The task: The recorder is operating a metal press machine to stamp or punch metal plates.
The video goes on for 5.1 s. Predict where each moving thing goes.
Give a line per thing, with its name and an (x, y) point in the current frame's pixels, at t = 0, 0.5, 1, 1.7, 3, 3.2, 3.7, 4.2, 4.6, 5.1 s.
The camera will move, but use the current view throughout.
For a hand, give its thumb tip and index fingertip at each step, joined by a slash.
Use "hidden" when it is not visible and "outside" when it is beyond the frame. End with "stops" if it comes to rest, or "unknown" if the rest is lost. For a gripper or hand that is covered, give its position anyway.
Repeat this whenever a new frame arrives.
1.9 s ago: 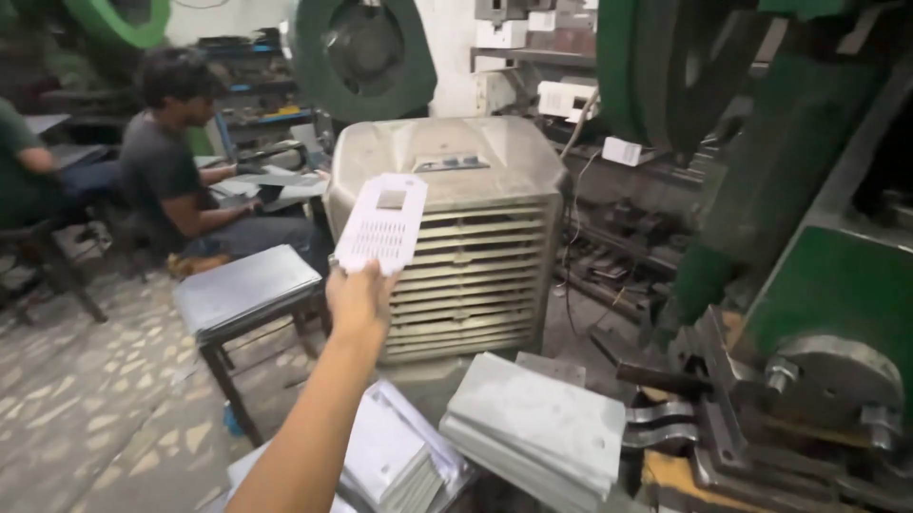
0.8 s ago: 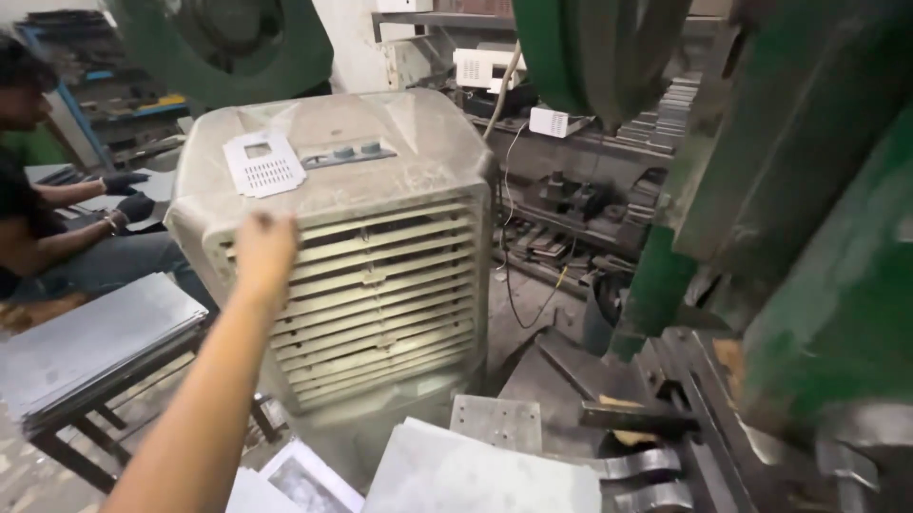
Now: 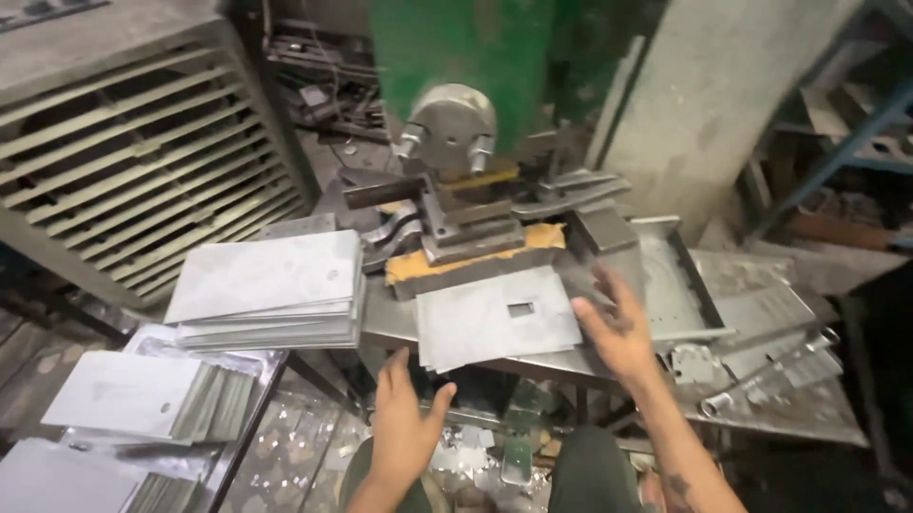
stack of metal plates with square cutouts: (496, 318) (457, 296) (451, 285) (471, 288) (466, 282) (465, 282) (460, 288) (433, 295) stops
gray rectangular metal plate: (265, 275) (265, 275) (265, 275) (265, 275) (230, 266) (208, 261) (238, 262) (391, 231) (380, 207) (377, 192)
left hand: (446, 384)/(404, 349) (419, 349)/(376, 312) (416, 338)/(375, 299) (235, 253)/(169, 246) (147, 328)/(156, 323) (127, 327)/(138, 325) (165, 312)/(175, 312) (317, 253)/(331, 259) (331, 248)/(338, 249) (346, 235)/(300, 210)
right hand: (579, 305)/(596, 272) (510, 317)/(531, 260) (499, 311)/(524, 254) (514, 310)/(546, 260) (513, 293)/(535, 260) (521, 285)/(537, 257) (523, 282)/(523, 273) (452, 253)/(452, 246) (437, 226)/(436, 228) (435, 209)/(436, 219)

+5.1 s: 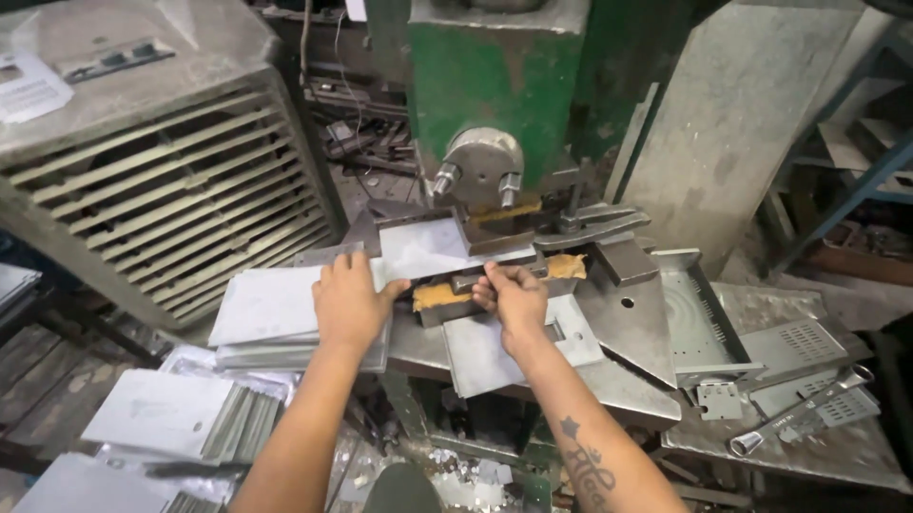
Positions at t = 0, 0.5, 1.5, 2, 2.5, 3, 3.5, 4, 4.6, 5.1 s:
gray rectangular metal plate: (449, 249) (462, 245) (464, 244) (462, 246) (513, 336) (507, 346) stops
gray rectangular metal plate: (285, 304) (285, 304) (285, 304) (285, 304) (285, 304) (392, 319) (427, 365) (452, 382) (458, 258) (455, 244)
left hand: (408, 285)/(366, 258) (416, 281)/(373, 257) (419, 280)/(380, 252) (410, 261)/(372, 247) (372, 239)/(360, 245) (388, 252)/(384, 245) (387, 258)/(383, 250) (306, 231)/(342, 237) (361, 258)/(350, 254) (405, 286)/(357, 247)
right hand: (491, 263)/(492, 273) (500, 262)/(500, 272) (501, 262)/(502, 272) (494, 261)/(493, 264) (549, 358)/(546, 365) (455, 354)/(444, 353) (429, 331)/(446, 329) (477, 342)/(484, 353) (486, 273)/(481, 275) (487, 263)/(484, 275)

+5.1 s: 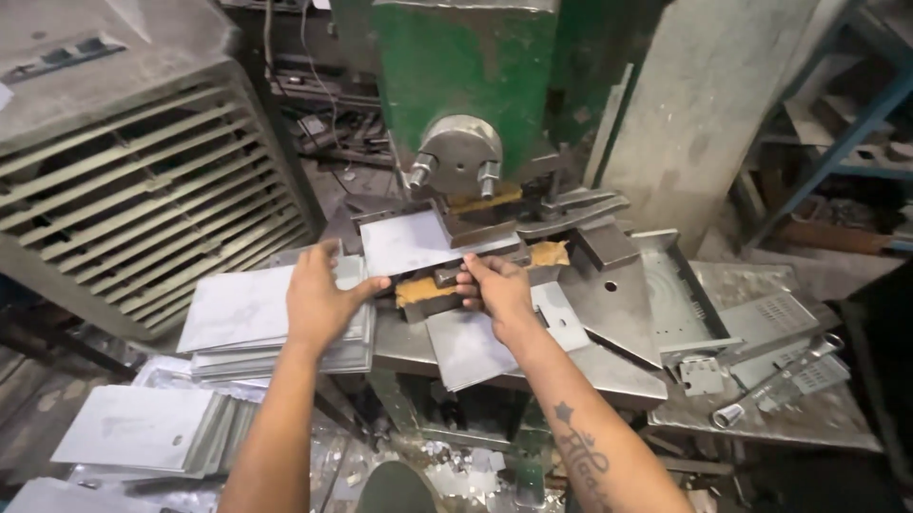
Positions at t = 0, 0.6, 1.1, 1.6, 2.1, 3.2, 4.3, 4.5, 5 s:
gray rectangular metal plate: (438, 241) (445, 243) (447, 243) (461, 262) (486, 338) stops
gray rectangular metal plate: (261, 306) (261, 306) (261, 306) (261, 306) (280, 307) (434, 241) (443, 240) (439, 235) (475, 278)
left hand: (389, 286)/(336, 249) (390, 284)/(338, 250) (391, 281)/(337, 251) (364, 255)/(329, 247) (340, 240)/(332, 243) (404, 271)/(350, 244) (412, 272)/(343, 245) (397, 259)/(337, 241) (379, 250)/(337, 242)
right hand: (472, 258)/(470, 270) (476, 258)/(474, 268) (477, 257)/(475, 269) (492, 269)/(491, 275) (505, 359)/(503, 375) (468, 257)/(468, 266) (474, 257)/(473, 264) (475, 258)/(474, 266) (502, 294)/(499, 300)

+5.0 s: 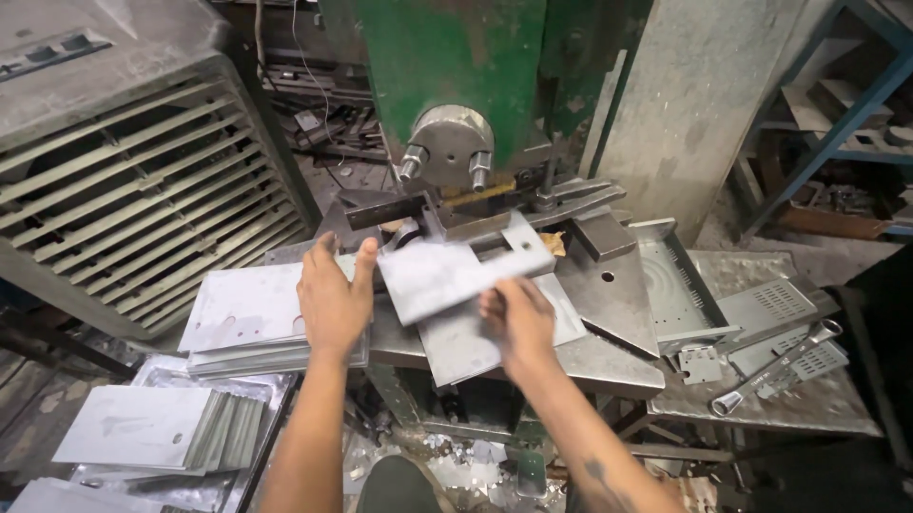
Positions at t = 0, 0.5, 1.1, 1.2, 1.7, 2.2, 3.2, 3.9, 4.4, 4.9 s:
gray rectangular metal plate: (465, 271) (477, 332) (477, 332) (477, 332) (477, 332) (477, 332) (477, 332) (477, 332) (477, 332) hidden
gray rectangular metal plate: (267, 305) (288, 307) (286, 302) (274, 302) (399, 309) (427, 246) (428, 236) (430, 236) (430, 229) (484, 295)
left hand: (371, 243)/(328, 235) (352, 242)/(360, 236) (269, 268)/(255, 253) (268, 290)/(231, 273) (403, 306)/(367, 284) (406, 290)/(349, 247) (406, 270)/(340, 245) (407, 269)/(336, 240) (398, 260)/(330, 232) (380, 247)/(320, 231)
right hand: (498, 285)/(495, 290) (472, 343)/(467, 352) (302, 363)/(301, 399) (328, 397)/(329, 429) (462, 319)/(456, 320) (476, 260)/(472, 263) (482, 247)/(481, 257) (483, 246)/(481, 257) (471, 244)/(467, 251) (524, 326)/(522, 337)

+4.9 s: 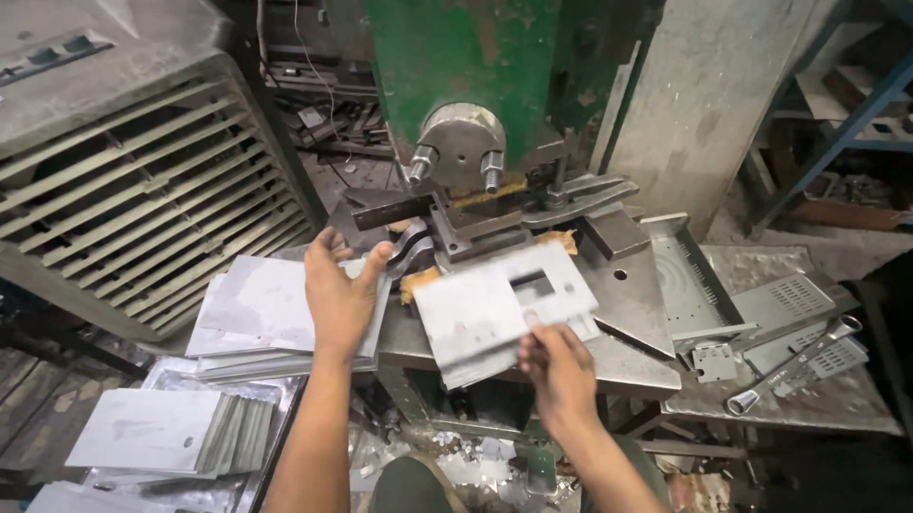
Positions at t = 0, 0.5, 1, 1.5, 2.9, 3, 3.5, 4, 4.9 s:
gray rectangular metal plate: (504, 301) (486, 337) stops
gray rectangular metal plate: (271, 305) (298, 309) (425, 305) (399, 329) (440, 235) (440, 237) (441, 237) stops
left hand: (390, 248)/(328, 231) (307, 251)/(278, 246) (360, 255)/(360, 245) (263, 274)/(227, 262) (402, 275)/(333, 224) (405, 276)/(333, 223) (407, 273)/(329, 226) (408, 273)/(329, 225) (393, 258)/(319, 223)
right hand: (538, 327)/(536, 338) (490, 364)/(483, 371) (460, 327)/(450, 326) (436, 343)/(432, 347) (478, 250)/(478, 255) stops

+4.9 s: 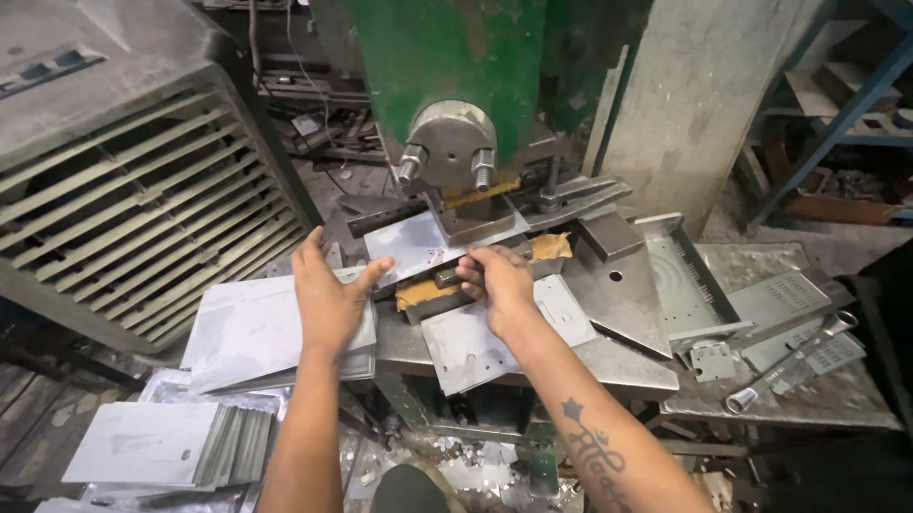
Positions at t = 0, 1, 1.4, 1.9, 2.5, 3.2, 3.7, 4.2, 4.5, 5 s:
gray rectangular metal plate: (444, 242) (486, 341) (486, 341) (486, 341) (486, 341) (486, 341) (486, 341) (486, 341) (486, 341) hidden
gray rectangular metal plate: (267, 329) (411, 316) (441, 248) (435, 244) (440, 239) (441, 240) (440, 239) (440, 243) (472, 274) (504, 333)
left hand: (389, 263)/(314, 230) (395, 241)/(375, 227) (397, 280)/(331, 240) (398, 282)/(325, 233) (407, 276)/(331, 236) (407, 277)/(329, 238) (408, 275)/(329, 234) (401, 265)/(326, 231) (396, 260)/(324, 232) (288, 235)/(267, 236)
right hand: (477, 249)/(476, 255) (473, 333)/(466, 330) (501, 264)/(495, 265) (479, 253)/(480, 262) (484, 250)/(486, 262) (484, 250)/(486, 262) (486, 249)/(487, 262) (474, 246)/(472, 254) (509, 285)/(508, 293) (536, 349)/(535, 372)

